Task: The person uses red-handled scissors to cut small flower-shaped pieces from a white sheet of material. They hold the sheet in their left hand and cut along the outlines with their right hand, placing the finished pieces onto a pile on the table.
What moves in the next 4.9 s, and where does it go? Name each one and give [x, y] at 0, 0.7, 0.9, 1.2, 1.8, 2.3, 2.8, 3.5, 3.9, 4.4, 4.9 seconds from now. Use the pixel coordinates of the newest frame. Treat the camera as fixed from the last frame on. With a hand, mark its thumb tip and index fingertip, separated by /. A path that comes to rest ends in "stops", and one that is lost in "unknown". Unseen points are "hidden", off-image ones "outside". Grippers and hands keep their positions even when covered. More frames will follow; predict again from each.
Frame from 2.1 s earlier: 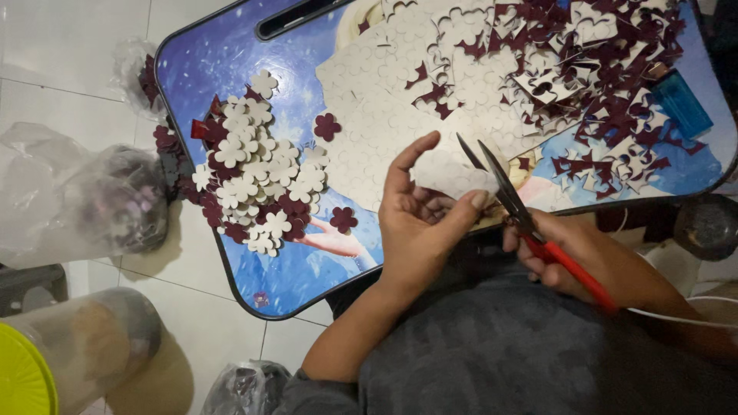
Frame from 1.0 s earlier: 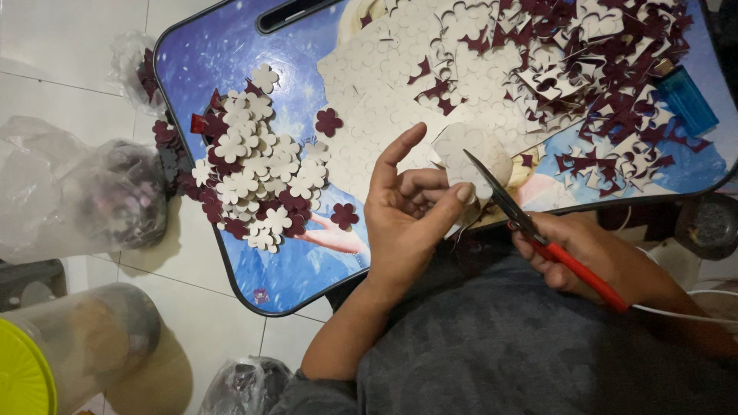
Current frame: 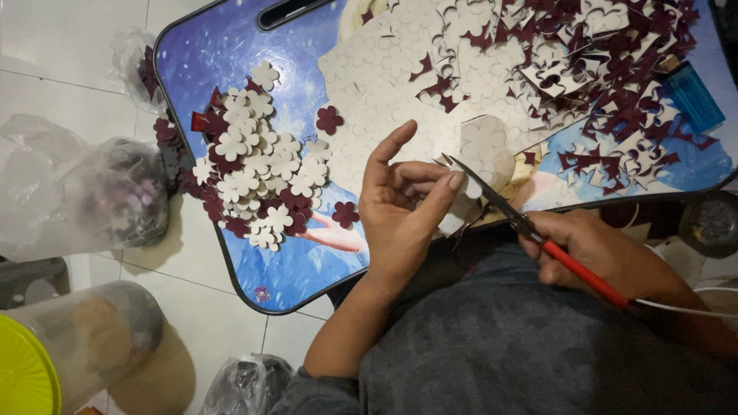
small piece of white and maroon sheet: [484, 150] [469, 188] [469, 188] [468, 191] [465, 195] [457, 189] [476, 203] [463, 186] [463, 176] [473, 162] [494, 164]
left hand: [453, 179]/[413, 126] [497, 200]/[487, 187] [496, 199]/[488, 192] [495, 198]/[482, 197] [494, 200]/[483, 199] [483, 190]/[476, 178] [508, 210]/[492, 190] [481, 206]/[466, 182] [468, 199]/[452, 176] [460, 186]/[438, 158] [481, 202]/[459, 160]
right hand: [531, 274]/[539, 258] [556, 265]/[505, 242] [555, 265]/[501, 241] [549, 263]/[506, 244] [547, 274]/[506, 240] [536, 274]/[519, 251] [570, 278]/[502, 223] [570, 282]/[519, 252] [559, 280]/[528, 261] [547, 282]/[526, 259] [553, 280]/[508, 244]

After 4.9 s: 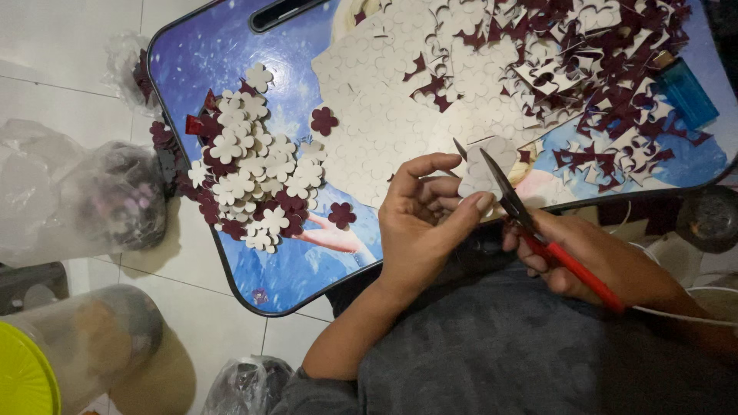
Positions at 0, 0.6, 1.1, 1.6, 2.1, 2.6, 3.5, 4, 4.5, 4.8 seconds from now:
small piece of white and maroon sheet: [490, 163] [500, 163] [502, 157] [521, 171] [517, 181] [527, 172] [491, 162] [485, 159] [493, 176] [494, 172]
left hand: [478, 201]/[456, 160] [465, 196]/[439, 153] [458, 192]/[423, 146] [480, 202]/[451, 152] [469, 199]/[434, 147] [481, 201]/[449, 146] [500, 202]/[486, 197] [489, 195]/[477, 182] [497, 207]/[480, 184] [487, 206]/[472, 178]
right hand: [551, 278]/[506, 243] [554, 282]/[526, 256] [545, 278]/[528, 254] [550, 283]/[514, 246] [547, 286]/[530, 255] [559, 279]/[504, 238] [560, 267]/[492, 214] [546, 264]/[509, 241] [565, 276]/[494, 218] [556, 277]/[509, 239]

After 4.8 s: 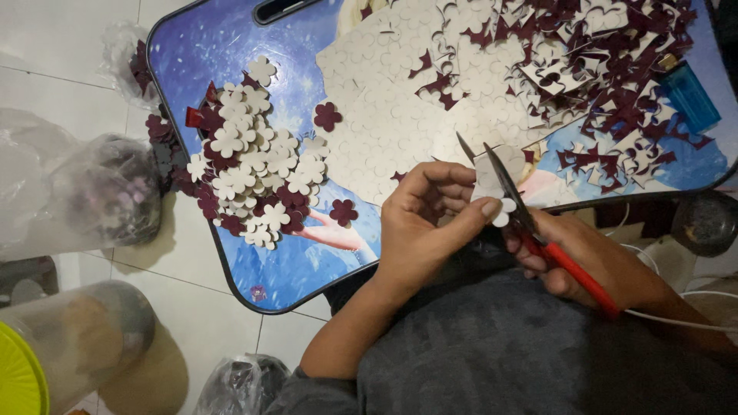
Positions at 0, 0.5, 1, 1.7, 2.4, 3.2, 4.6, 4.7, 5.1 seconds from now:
small piece of white and maroon sheet: [496, 172] [504, 172] [512, 164] [526, 185] [508, 193] [507, 198] [501, 200] [497, 200] [515, 173]
left hand: [489, 206]/[474, 177] [470, 199]/[455, 169] [471, 194]/[446, 162] [483, 205]/[458, 169] [461, 197]/[437, 162] [479, 206]/[455, 160] [474, 204]/[449, 150] [472, 200]/[445, 145] [497, 210]/[476, 164]
right hand: [557, 277]/[508, 240] [556, 279]/[524, 254] [554, 274]/[524, 252] [559, 279]/[510, 243] [553, 288]/[532, 261] [547, 281]/[515, 250] [551, 288]/[532, 254] [549, 290]/[531, 254] [552, 280]/[492, 213]

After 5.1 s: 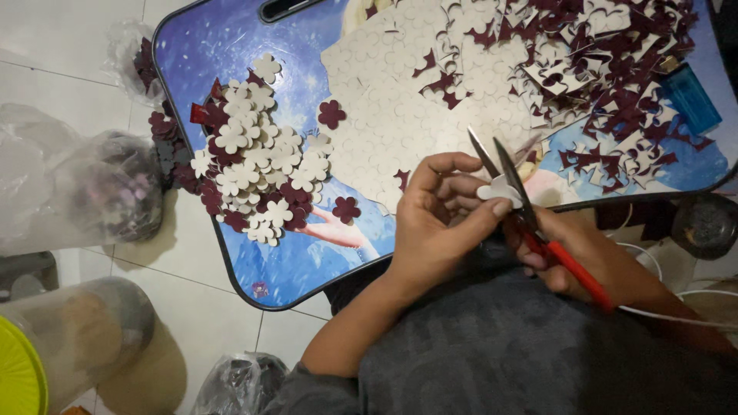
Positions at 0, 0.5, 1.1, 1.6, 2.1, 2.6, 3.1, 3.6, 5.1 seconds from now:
red-handled scissors: [528, 219] [525, 213] [531, 214] [534, 216] [531, 217] [525, 218] [522, 220] [517, 223] [570, 184]
small piece of white and maroon sheet: [517, 173] [526, 153] [537, 150] [546, 158] [535, 160] [509, 158] [490, 162] [480, 168] [536, 177]
white flower cutout: [500, 191] [504, 189] [513, 190] [513, 198] [504, 198] [487, 193] [475, 193] [464, 194] hidden
left hand: [498, 209]/[478, 163] [499, 200]/[486, 196] [500, 198]/[493, 179] [506, 206]/[497, 182] [491, 201]/[488, 183] [476, 194]/[465, 164] [463, 190]/[444, 157] [453, 185]/[433, 153] [512, 191]/[515, 152]
right hand: [553, 280]/[492, 214] [554, 269]/[518, 250] [557, 271]/[502, 207] [572, 272]/[501, 203] [562, 269]/[517, 242] [557, 271]/[523, 247] [552, 276]/[531, 255] [531, 276]/[538, 259] [589, 223]/[551, 209]

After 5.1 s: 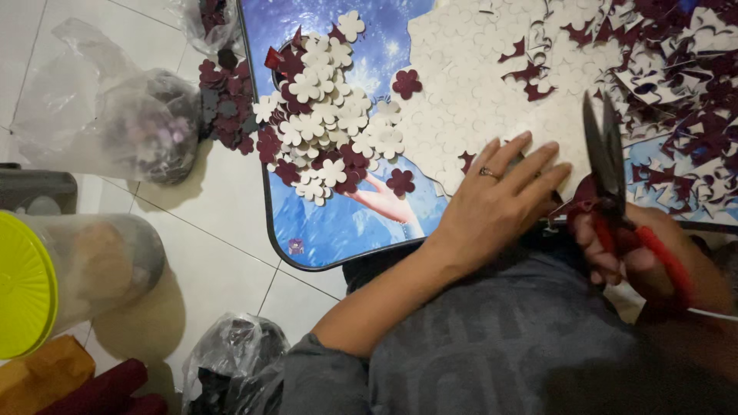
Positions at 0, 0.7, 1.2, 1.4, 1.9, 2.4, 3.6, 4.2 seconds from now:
red-handled scissors: [611, 207] [633, 189] [621, 196] [595, 202] [566, 221] [564, 216] [554, 221] [555, 225]
small piece of white and maroon sheet: [582, 193] [568, 189] [545, 144] [517, 157] [521, 134] [542, 178] [524, 173] [525, 184]
left hand: [553, 203]/[567, 164] [556, 198]/[579, 150] [516, 147]/[532, 127] [491, 140]/[498, 123] [500, 158]/[478, 116] [529, 185]/[511, 129] [528, 183]/[488, 109] [530, 201]/[496, 115]
right hand: [628, 248]/[582, 231] [599, 231]/[606, 202] [606, 239]/[567, 202] [597, 253]/[548, 203] [557, 283]/[539, 235] [584, 273]/[529, 226] [559, 271]/[532, 245] [589, 284]/[534, 252]

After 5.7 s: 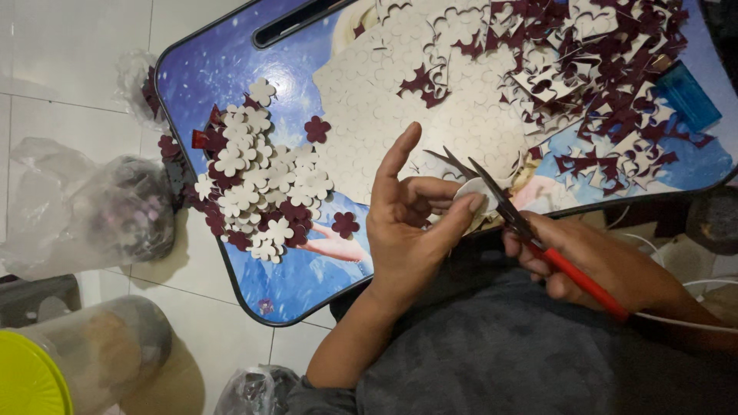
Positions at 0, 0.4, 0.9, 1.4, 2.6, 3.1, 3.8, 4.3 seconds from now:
red-handled scissors: [519, 225] [518, 227] [519, 226] [525, 220] [527, 218] [523, 223] [526, 214] [533, 218]
small piece of white and maroon sheet: [475, 198] [475, 198] [468, 194] [497, 190] [493, 203] [475, 204] [469, 175] [486, 194]
left hand: [471, 202]/[410, 129] [466, 202]/[410, 129] [464, 194]/[421, 131] [495, 203]/[473, 158] [485, 205]/[451, 145] [471, 202]/[439, 141] [469, 189]/[419, 130] [496, 205]/[463, 141]
right hand: [539, 284]/[504, 251] [532, 283]/[518, 252] [528, 289]/[522, 254] [556, 273]/[495, 235] [564, 273]/[508, 235] [555, 280]/[525, 253] [555, 273]/[529, 249] [560, 274]/[505, 232]

